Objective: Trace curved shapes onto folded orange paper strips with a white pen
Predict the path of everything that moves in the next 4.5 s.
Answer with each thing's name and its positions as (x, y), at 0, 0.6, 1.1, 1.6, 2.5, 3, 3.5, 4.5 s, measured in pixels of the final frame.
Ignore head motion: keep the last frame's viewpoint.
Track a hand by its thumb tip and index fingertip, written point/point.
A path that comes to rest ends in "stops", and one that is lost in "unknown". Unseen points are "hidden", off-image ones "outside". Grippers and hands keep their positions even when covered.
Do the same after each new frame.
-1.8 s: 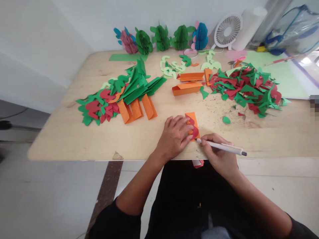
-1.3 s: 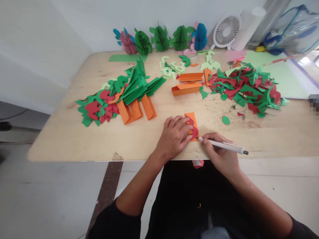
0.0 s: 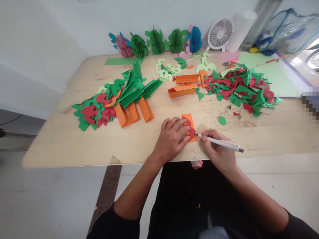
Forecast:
white pen: (220, 143) (219, 142) (218, 140) (217, 139) (221, 136) (215, 142) (205, 147) (205, 149)
left hand: (189, 136)/(190, 132) (189, 136)/(190, 131) (188, 136)/(190, 131) (188, 136)/(190, 131) (189, 136)/(190, 131) (188, 137)/(189, 131) (189, 137)/(189, 129) (178, 149)/(187, 135)
right hand: (203, 136)/(201, 139) (202, 135)/(201, 137) (202, 134)/(201, 136) (201, 133)/(199, 134) (203, 131)/(199, 129) (202, 134)/(195, 128) (195, 138)/(191, 132) (196, 140)/(190, 131)

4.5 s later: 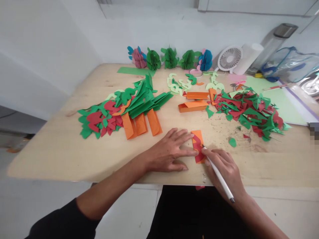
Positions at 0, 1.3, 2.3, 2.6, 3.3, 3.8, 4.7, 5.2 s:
white pen: (218, 174) (218, 145) (222, 150) (223, 151) (222, 154) (216, 162) (220, 145) (220, 145)
left hand: (186, 170)/(197, 155) (185, 172)/(195, 155) (186, 174)/(195, 153) (186, 172)/(196, 155) (186, 172)/(196, 154) (186, 173)/(196, 153) (187, 172)/(196, 150) (187, 172)/(196, 149)
right hand: (207, 162)/(201, 151) (201, 141)/(198, 139) (203, 144)/(200, 143) (204, 145)/(201, 145) (205, 146)/(200, 142) (202, 151)/(195, 145) (202, 141)/(200, 144) (203, 140)/(201, 143)

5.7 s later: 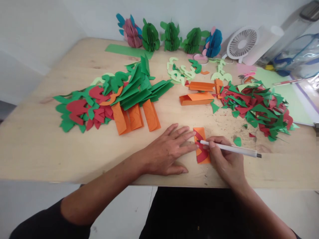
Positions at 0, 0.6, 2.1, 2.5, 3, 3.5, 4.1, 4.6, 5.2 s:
white pen: (230, 149) (228, 147) (233, 147) (232, 147) (230, 147) (229, 143) (226, 142) (232, 163) (218, 175)
right hand: (209, 142)/(206, 143) (208, 142)/(204, 144) (211, 141)/(209, 145) (210, 141)/(207, 143) (209, 141)/(206, 144) (208, 139)/(206, 143) (207, 140)/(204, 143) (210, 153)/(203, 145) (206, 164)/(200, 152)

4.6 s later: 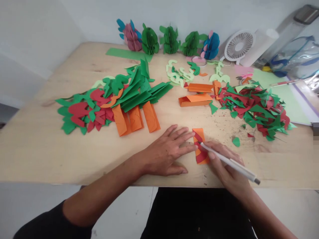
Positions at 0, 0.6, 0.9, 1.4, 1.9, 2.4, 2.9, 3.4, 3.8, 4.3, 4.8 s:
white pen: (230, 163) (217, 175) (221, 178) (219, 187) (220, 187) (220, 186) (229, 181) (229, 161) (228, 160) (228, 160) (231, 162)
left hand: (187, 174)/(197, 149) (187, 175)/(196, 149) (187, 174)/(198, 149) (187, 172)/(198, 149) (187, 176)/(196, 155) (188, 183)/(199, 162) (187, 181)/(198, 162) stops
right hand: (209, 153)/(202, 146) (205, 164)/(199, 152) (209, 170)/(203, 155) (212, 173)/(200, 164) (211, 174)/(200, 163) (210, 173)/(199, 162) (212, 168)/(204, 158) (208, 155)/(203, 151) (207, 154)/(202, 152) (207, 154)/(201, 152) (209, 155)/(204, 153)

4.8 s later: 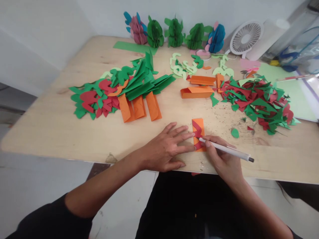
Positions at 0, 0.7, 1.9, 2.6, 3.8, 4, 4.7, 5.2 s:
white pen: (226, 149) (229, 153) (230, 154) (228, 155) (235, 158) (235, 158) (235, 160) (230, 160)
red curved paper template: (198, 135) (198, 135) (198, 135) (198, 135) (198, 135) (198, 135) (198, 139) (200, 142)
left hand: (184, 166)/(196, 149) (184, 166)/(196, 149) (184, 165)/(195, 150) (184, 165)/(196, 152) (189, 159)/(198, 148) (194, 141)/(196, 138) (197, 141)/(196, 139) (196, 141)/(197, 141)
right hand: (206, 143)/(201, 141) (208, 145)/(203, 143) (208, 147)/(204, 147) (207, 147)/(203, 148) (219, 147)/(213, 139) (220, 147)/(214, 139) (222, 149)/(215, 141) (219, 150)/(213, 141)

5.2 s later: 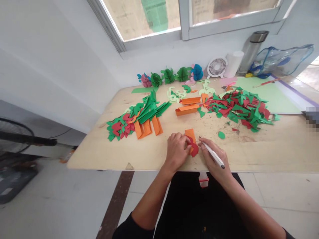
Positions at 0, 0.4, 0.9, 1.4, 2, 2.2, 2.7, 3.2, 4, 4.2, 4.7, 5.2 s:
white pen: (212, 153) (211, 155) (210, 153) (214, 156) (217, 161) (216, 159) (216, 160) (215, 160) (217, 161) (215, 160) (214, 158) (215, 161)
red curved paper template: (193, 146) (191, 145) (196, 141) (199, 141) (199, 143) stops
folded orange paper strip: (191, 141) (191, 141) (191, 141) (191, 141) (193, 147) (193, 145) (160, 109) (157, 107) stops
folded orange paper strip: (189, 108) (189, 108) (189, 108) (189, 108) (189, 108) (189, 108) (189, 108) (188, 107) (195, 135) stops
folded orange paper strip: (190, 101) (190, 101) (190, 101) (190, 101) (190, 101) (190, 101) (190, 101) (190, 101) (190, 101) (192, 101) (182, 108) (185, 129)
left hand: (189, 146)/(189, 145) (184, 139)/(186, 136) (187, 140)/(185, 142) (191, 138)/(189, 138) (191, 137)/(189, 133) (189, 135)/(189, 135) (154, 103)/(157, 102) (180, 114)/(183, 109) (181, 105)/(182, 104) (189, 102)/(187, 97) (175, 111)/(175, 114) (182, 122)/(178, 126)
right hand: (202, 146)/(198, 141) (202, 146)/(197, 142) (202, 146)/(200, 138) (203, 146)/(204, 142) (205, 147)/(205, 145) (205, 147)/(205, 145) (204, 147)/(204, 145) (203, 147)/(203, 146) (206, 146)/(206, 144) (205, 147)/(204, 146) stops

